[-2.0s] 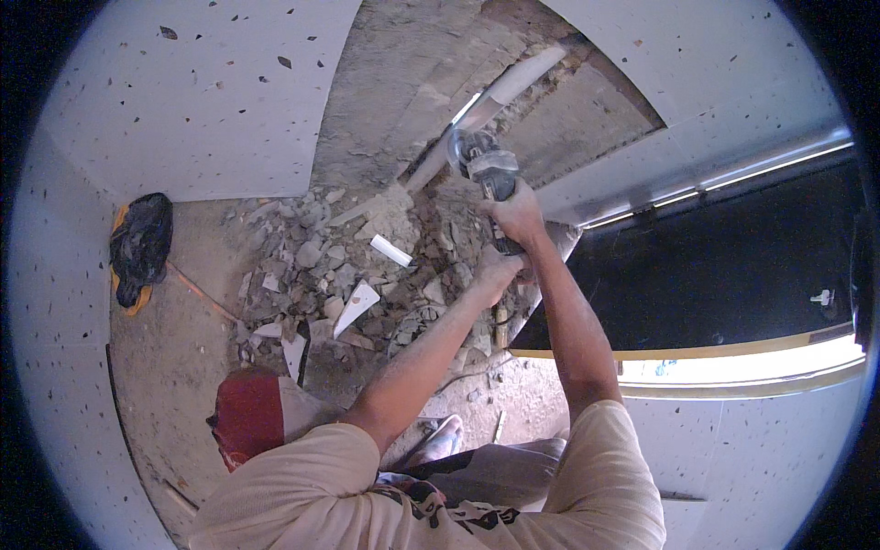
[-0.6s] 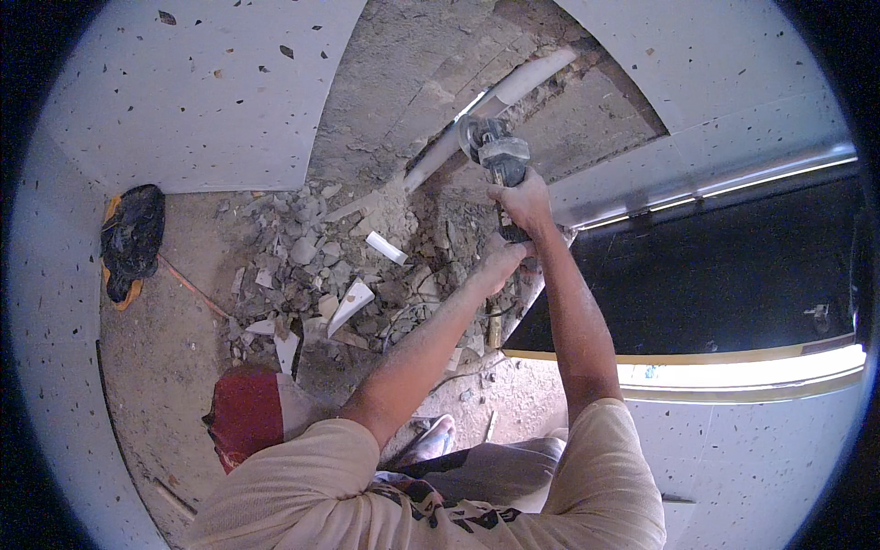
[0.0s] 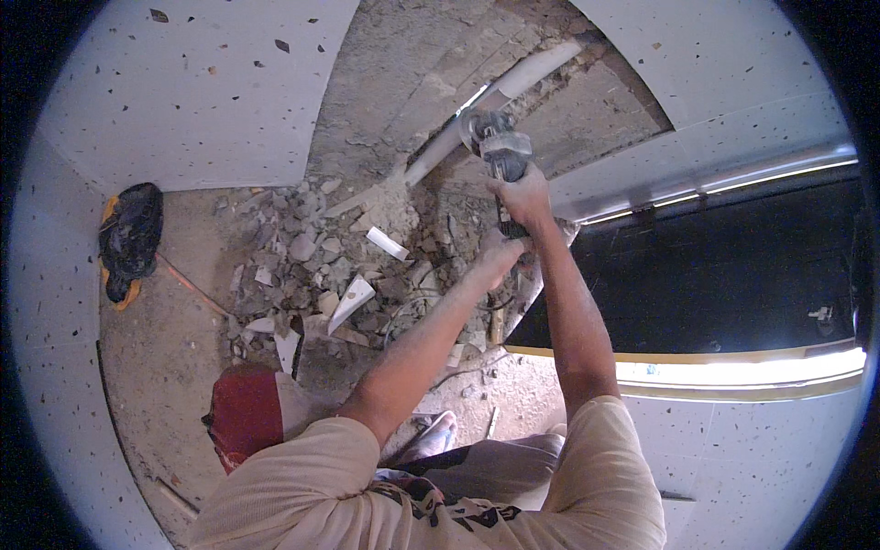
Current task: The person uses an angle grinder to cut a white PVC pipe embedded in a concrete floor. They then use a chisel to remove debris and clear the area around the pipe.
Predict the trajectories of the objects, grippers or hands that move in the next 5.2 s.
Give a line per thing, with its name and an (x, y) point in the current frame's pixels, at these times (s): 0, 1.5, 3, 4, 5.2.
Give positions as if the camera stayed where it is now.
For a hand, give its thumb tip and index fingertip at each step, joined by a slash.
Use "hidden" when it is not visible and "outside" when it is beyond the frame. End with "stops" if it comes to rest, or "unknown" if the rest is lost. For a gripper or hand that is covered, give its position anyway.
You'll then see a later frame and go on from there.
dark angle grinder: (506, 168) (503, 185) (493, 171) (589, 252) (502, 277)
left hand: (537, 244)/(533, 236) (539, 257)/(536, 258) (526, 245)/(525, 239) (559, 343)/(550, 280) (505, 328)/(481, 308)
right hand: (494, 183)/(514, 169) (491, 203)/(508, 189) (481, 186)/(500, 175) (578, 250)/(582, 244) (494, 274)/(491, 278)

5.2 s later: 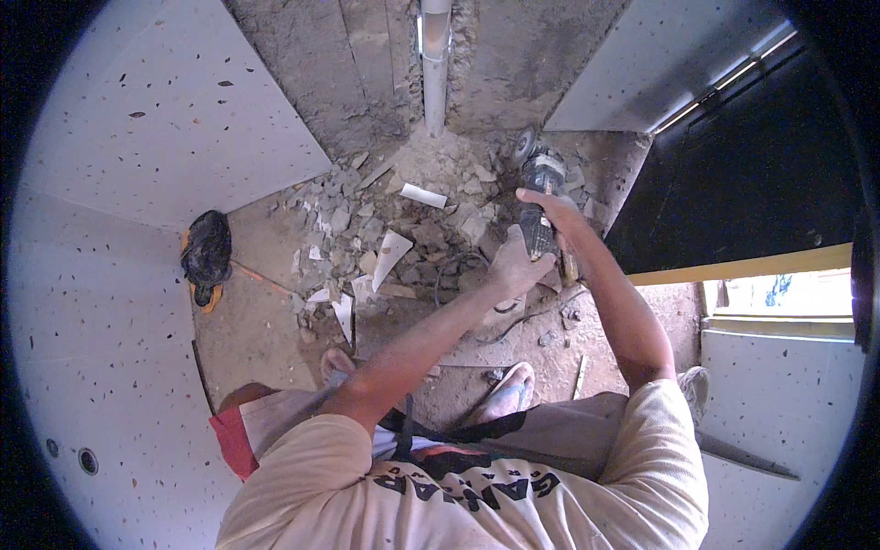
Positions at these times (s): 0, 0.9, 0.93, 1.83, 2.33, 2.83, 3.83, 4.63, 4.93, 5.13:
dark angle grinder: (538, 197) (519, 217) (522, 216) (505, 212) (494, 203) stops
long orange chisel: (265, 280) (265, 280) (265, 280) (270, 283) (258, 287) (254, 281) (356, 218) (450, 117) (431, 126) (424, 116)
left hand: (553, 255)/(524, 237) (284, 293)/(281, 308) (288, 291)/(285, 305) (288, 281)/(286, 288) (268, 284)/(265, 289) (267, 285)/(264, 288) (346, 249)/(345, 255) (437, 153)/(426, 157) (393, 57)/(378, 28) outside
right hand: (525, 195)/(528, 201) (513, 211)/(507, 217) (516, 211)/(509, 217) (506, 198)/(495, 214) (500, 193)/(486, 211) (496, 202)/(501, 210) (496, 185)/(516, 192) (448, 91)/(444, 93) (440, 92)/(430, 93) (434, 82)/(424, 81)

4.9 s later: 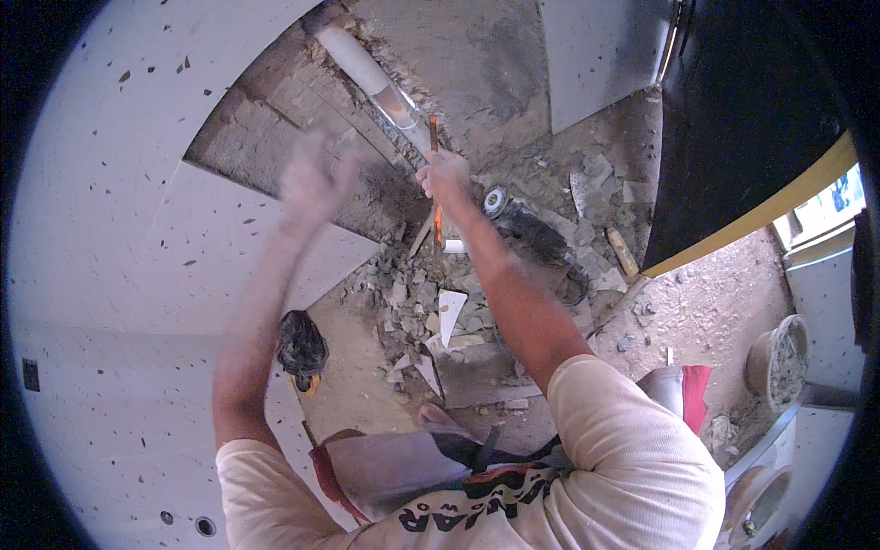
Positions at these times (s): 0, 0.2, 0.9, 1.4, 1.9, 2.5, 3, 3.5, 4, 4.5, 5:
long orange chisel: (436, 186) (427, 179) (410, 184) (408, 181) (426, 181) (443, 179) (444, 185) (438, 182) (453, 180) (438, 174) (442, 178)
left hand: (358, 154)/(334, 134) (272, 68)/(247, 42) (265, 67)/(243, 43) (262, 66)/(240, 42) (257, 69)/(236, 46) (265, 63)/(242, 40) (261, 66)/(239, 43) (255, 71)/(241, 42) (259, 61)/(216, 43) (251, 66)/(238, 37) (245, 74)/(233, 40)
right hand: (429, 152)/(423, 155) (420, 144)/(413, 146) (411, 152)/(403, 152) (408, 147)/(401, 146) (418, 148)/(410, 145) (428, 144)/(418, 143) (430, 150)/(419, 149) (422, 156)/(412, 159) (444, 152)/(436, 154) (424, 143)/(417, 142) (431, 167)/(433, 154)

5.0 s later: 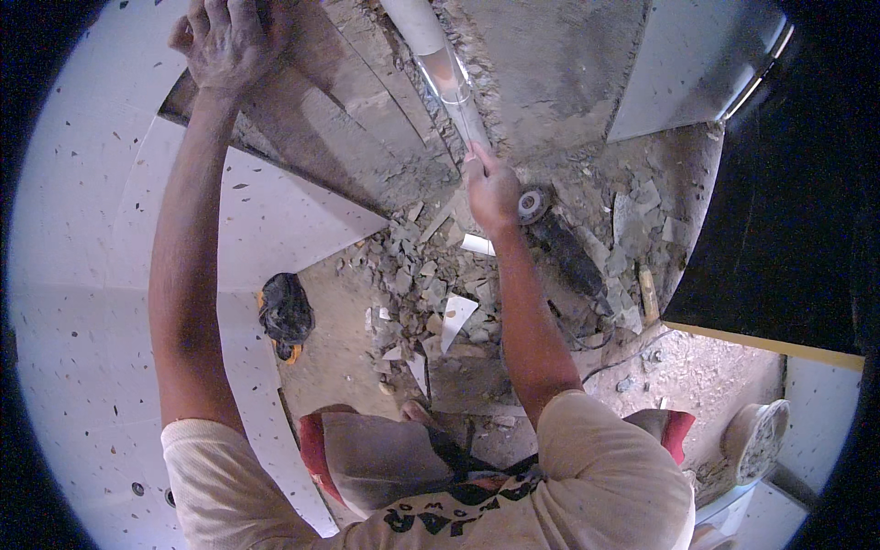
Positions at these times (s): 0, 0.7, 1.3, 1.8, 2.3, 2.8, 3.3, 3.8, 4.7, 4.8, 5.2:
long orange chisel: (480, 172) (495, 147) (496, 146) (506, 141) (498, 143) (492, 148) (463, 151) (490, 174) (466, 174) (449, 179) (487, 193)
right hand: (470, 156)/(475, 140) (479, 143)/(486, 143) (476, 142)/(484, 151) (483, 137)/(484, 123) (477, 140)/(477, 125) (469, 142)/(473, 131) (452, 147)/(455, 135) (481, 140)/(471, 141) (459, 137)/(452, 140) (446, 139)/(439, 144) (486, 161)/(480, 165)

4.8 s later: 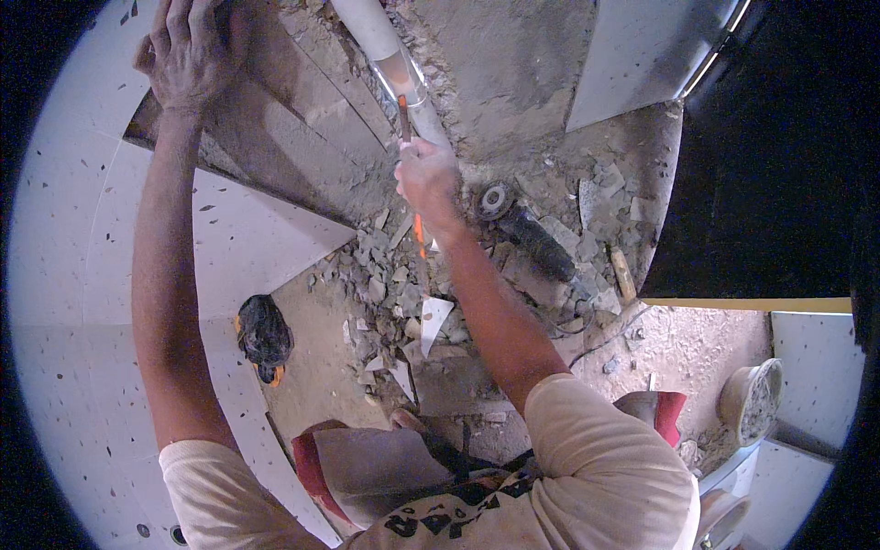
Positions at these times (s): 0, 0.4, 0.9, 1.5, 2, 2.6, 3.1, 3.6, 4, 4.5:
dark angle grinder: (531, 236) (531, 236) (531, 236) (528, 232) (515, 223) (541, 181) (530, 156) (531, 108) (522, 109) (519, 111)
long orange chisel: (414, 181) (453, 192) (507, 202) (401, 287) (416, 264) stops
left hand: (220, 9)/outside (229, 17)/outside (468, 179)/(454, 177) (402, 300)/(395, 302) (528, 281)/(519, 279) (585, 303)/(576, 254) (571, 237)/(546, 217) (426, 127)/(416, 124) (422, 100)/(414, 97) (436, 118)/(434, 119)
right hand: (409, 141)/(402, 147) (450, 160)/(444, 164) (508, 176)/(512, 179) (516, 239)/(535, 225) (507, 225)/(522, 210) (545, 151)/(544, 156) (519, 151)/(522, 148) (511, 122)/(518, 103) (503, 125)/(509, 100) (503, 131)/(509, 107)

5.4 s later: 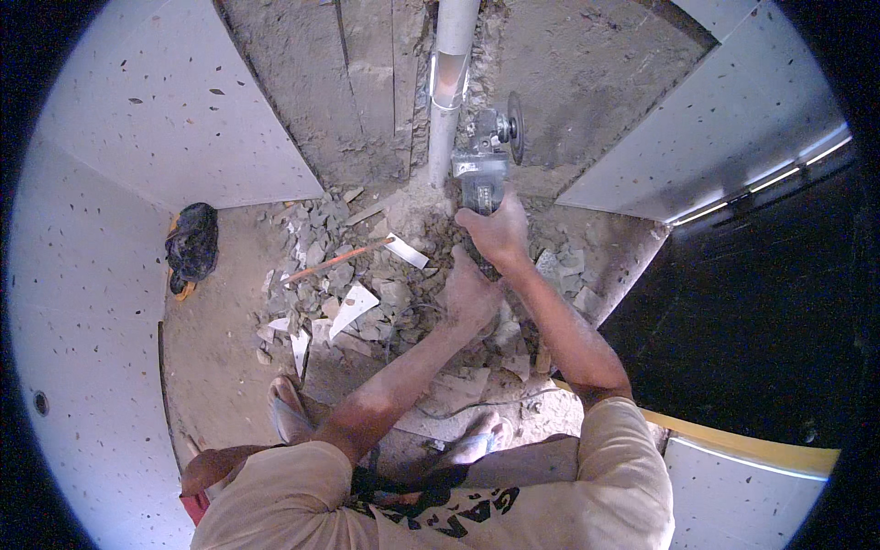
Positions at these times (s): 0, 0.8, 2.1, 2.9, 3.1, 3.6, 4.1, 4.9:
dark angle grinder: (484, 188) (490, 177) (485, 172) (496, 163) (507, 164) (497, 172) (493, 172) (492, 165)
left hand: (511, 272)/(473, 249) (529, 252)/(502, 217) (530, 243)/(499, 209) (426, 145)/(416, 132) (449, 108)/(440, 101) (453, 93)/(445, 91) stops
right hand: (459, 213)/(485, 186) (473, 198)/(482, 171) (473, 197)/(482, 164) (482, 182)/(495, 143) (494, 181)/(510, 146) (482, 192)/(491, 160) (480, 190)/(487, 154) (477, 183)/(487, 146)

